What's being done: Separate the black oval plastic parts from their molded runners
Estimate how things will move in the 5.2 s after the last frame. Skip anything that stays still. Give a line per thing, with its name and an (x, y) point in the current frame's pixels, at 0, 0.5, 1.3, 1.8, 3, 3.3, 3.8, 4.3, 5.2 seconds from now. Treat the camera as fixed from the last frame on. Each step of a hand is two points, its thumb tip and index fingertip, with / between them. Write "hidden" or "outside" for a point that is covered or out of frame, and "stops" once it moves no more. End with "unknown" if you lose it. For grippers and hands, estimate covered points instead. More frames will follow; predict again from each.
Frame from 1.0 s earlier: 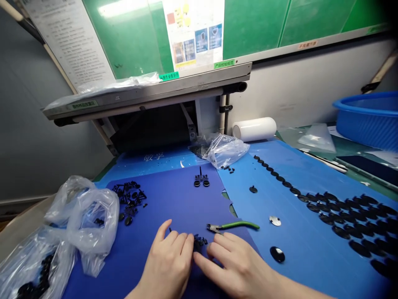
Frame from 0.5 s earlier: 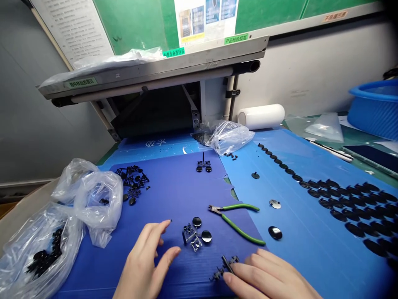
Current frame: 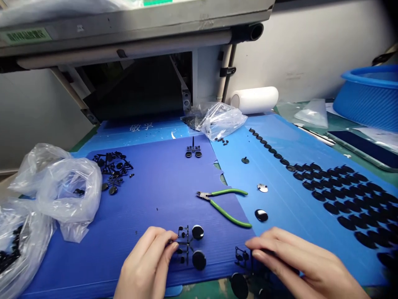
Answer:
black plastic runner with two oval parts: (190, 247) (186, 266) (186, 269) (191, 268) (191, 272) (186, 271) (176, 275) (174, 278) (177, 273)
black plastic runner with two oval parts: (248, 272) (236, 275) (237, 278) (239, 278) (243, 291) stops
left hand: (170, 245)/(179, 243) (170, 256)/(179, 254) (175, 257)/(180, 255) (175, 261)/(180, 255) (172, 266)/(176, 258) (170, 263)/(177, 257) (164, 256)/(175, 260) (165, 253)/(175, 260) (168, 253)/(177, 253)
right hand: (260, 257)/(250, 253) (240, 251)/(234, 253) (241, 255)/(235, 257) (243, 250)/(238, 259) (246, 262)/(237, 266) (248, 266)/(239, 269) (248, 267)/(239, 264) (248, 270)/(241, 266) (248, 264)/(242, 269)

